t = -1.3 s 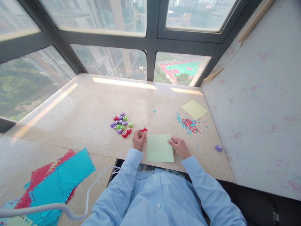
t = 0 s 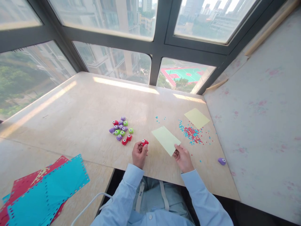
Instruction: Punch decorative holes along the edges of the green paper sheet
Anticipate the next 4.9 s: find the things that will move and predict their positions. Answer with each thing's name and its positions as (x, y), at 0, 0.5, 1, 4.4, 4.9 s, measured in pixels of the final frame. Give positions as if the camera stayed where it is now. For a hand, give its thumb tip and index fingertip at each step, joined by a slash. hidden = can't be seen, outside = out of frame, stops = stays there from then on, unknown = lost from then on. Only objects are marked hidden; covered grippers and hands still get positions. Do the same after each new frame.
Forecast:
light green paper sheet: (166, 139) (165, 157) stops
red craft punch: (145, 143) (143, 151) (151, 154) (182, 147) (183, 147)
left hand: (146, 144)/(144, 143) (144, 152)/(143, 150) (155, 158)/(152, 152) unknown
right hand: (175, 144)/(175, 145) (176, 156)/(178, 160) (179, 162)/(178, 159) (181, 150)/(182, 146) (182, 151)/(182, 145)

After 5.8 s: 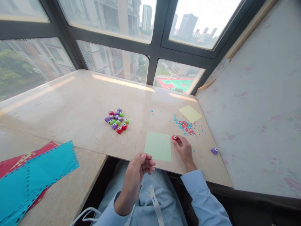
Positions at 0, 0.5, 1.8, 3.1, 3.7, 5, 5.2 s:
left hand: (147, 154)/(151, 159) (156, 155)/(157, 158) (171, 187)/(171, 192) (182, 218)/(176, 217) (166, 168)/(158, 172) (166, 143)/(165, 133) (167, 143)/(165, 135)
right hand: (174, 140)/(175, 137) (174, 140)/(174, 137) (175, 141)/(175, 137) (174, 140)/(173, 137) (173, 138)/(174, 134) (175, 135)/(171, 132) (175, 136)/(171, 132)

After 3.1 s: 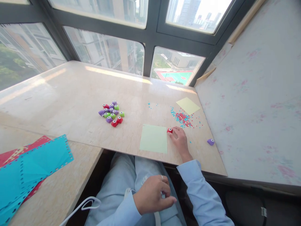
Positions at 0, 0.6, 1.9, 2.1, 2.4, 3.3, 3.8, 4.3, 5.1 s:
left hand: (175, 205)/(169, 204) (160, 159)/(152, 164) (162, 135)/(161, 125) (163, 135)/(161, 128) (163, 135)/(161, 128) (163, 134)/(161, 127) stops

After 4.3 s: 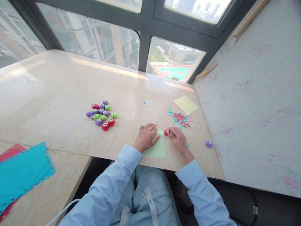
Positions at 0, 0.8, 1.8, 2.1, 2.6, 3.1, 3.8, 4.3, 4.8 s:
red craft punch: (167, 132) (167, 134) (165, 129) (163, 131) (163, 130) (163, 128) stops
right hand: (169, 133)/(166, 131) (168, 136)/(166, 132) (166, 132)/(165, 128) (165, 134)/(163, 129) (165, 133)/(164, 129) (164, 132)/(164, 128) stops

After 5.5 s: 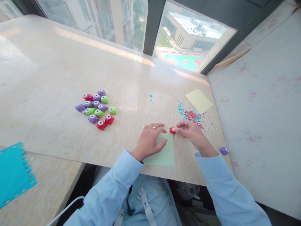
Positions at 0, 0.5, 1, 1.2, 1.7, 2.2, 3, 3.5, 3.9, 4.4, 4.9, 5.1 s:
red craft punch: (173, 131) (172, 130) (172, 130) (173, 130) (176, 130) (206, 140) (210, 142) stops
left hand: (165, 139)/(166, 134) (166, 139)/(167, 133) (165, 138)/(166, 132) (165, 138)/(166, 132) (163, 136)/(165, 132) (163, 136)/(165, 133) (163, 135)/(165, 133) (163, 136)/(166, 130) (167, 134)/(168, 127) (165, 134)/(166, 134) (162, 131)/(164, 132) (162, 131)/(164, 129)
right hand: (173, 129)/(177, 128) (170, 132)/(176, 129) (172, 132)/(175, 128) (171, 130)/(176, 130) (176, 132)/(173, 128) (204, 141)/(202, 136) (175, 135)/(172, 132) (176, 131)/(172, 130) (170, 134)/(166, 133) (168, 136)/(164, 134) (170, 136)/(167, 136) (189, 129)/(185, 131)

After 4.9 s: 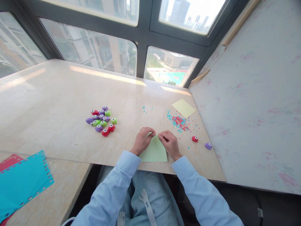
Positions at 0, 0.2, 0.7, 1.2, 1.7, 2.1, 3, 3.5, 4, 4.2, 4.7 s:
red craft punch: (105, 132) (105, 132) (105, 132) (105, 132) (105, 132) (104, 133) (129, 140) (139, 138) stops
left hand: (154, 133)/(155, 134) (154, 133)/(155, 132) (153, 136)/(156, 135) (153, 136)/(156, 136) (153, 140)/(157, 139) (108, 131)/(106, 126) (129, 143)/(133, 138) (138, 142)/(143, 135) (141, 140)/(144, 135) stops
right hand: (160, 136)/(158, 137) (174, 129)/(172, 132) (175, 129)/(175, 128) (175, 129)/(174, 132) (161, 140)/(159, 141) (164, 139)/(162, 140) (165, 138)/(163, 137) (157, 139)/(159, 134) (161, 137)/(161, 136) (162, 136)/(161, 137) (149, 138)/(152, 130)

